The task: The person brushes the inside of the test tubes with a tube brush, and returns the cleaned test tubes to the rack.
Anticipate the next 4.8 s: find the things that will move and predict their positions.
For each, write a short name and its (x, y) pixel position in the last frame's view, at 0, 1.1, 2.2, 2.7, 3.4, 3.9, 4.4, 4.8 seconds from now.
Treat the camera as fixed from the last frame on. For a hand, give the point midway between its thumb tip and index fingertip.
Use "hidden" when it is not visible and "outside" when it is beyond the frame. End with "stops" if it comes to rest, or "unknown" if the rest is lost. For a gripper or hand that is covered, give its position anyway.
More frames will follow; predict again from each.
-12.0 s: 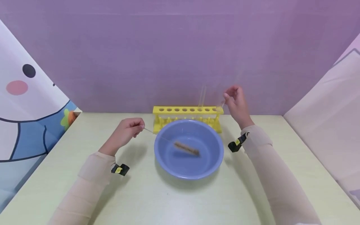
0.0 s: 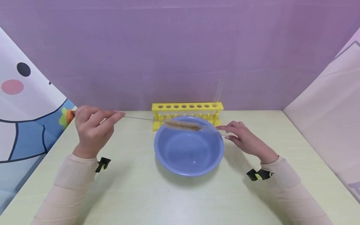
wire tube brush with brown bristles: (168, 122) (168, 123) (170, 124) (171, 124) (175, 127) (177, 127) (180, 127) (181, 127)
left hand: (116, 111) (118, 113) (119, 114) (118, 114) (128, 118) (129, 119) (135, 120) (137, 122)

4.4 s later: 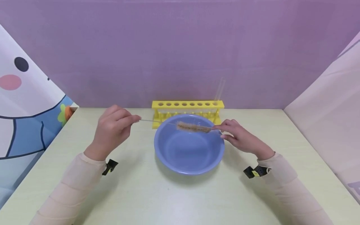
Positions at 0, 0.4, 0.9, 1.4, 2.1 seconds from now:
wire tube brush with brown bristles: (180, 126) (182, 125) (183, 126) (185, 128) (188, 130)
clear glass test tube: (214, 131) (213, 130) (212, 130) (210, 130) (206, 132)
left hand: (135, 117) (137, 119) (138, 122) (143, 125) (150, 127)

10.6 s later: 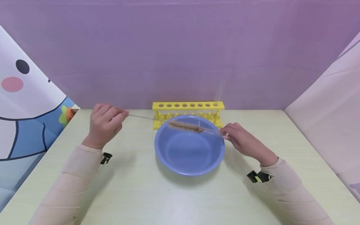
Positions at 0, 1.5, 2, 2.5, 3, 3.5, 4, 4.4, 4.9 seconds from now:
wire tube brush with brown bristles: (172, 124) (167, 121) (167, 122) (169, 124) (171, 124) (174, 126) (178, 127) (180, 128) (182, 129)
left hand: (123, 111) (114, 110) (115, 111) (118, 112) (121, 114) (124, 115) (128, 118) (132, 118) (138, 122)
right hand: (221, 137) (222, 134) (221, 135) (221, 136) (219, 136) (217, 137) (215, 137) stops

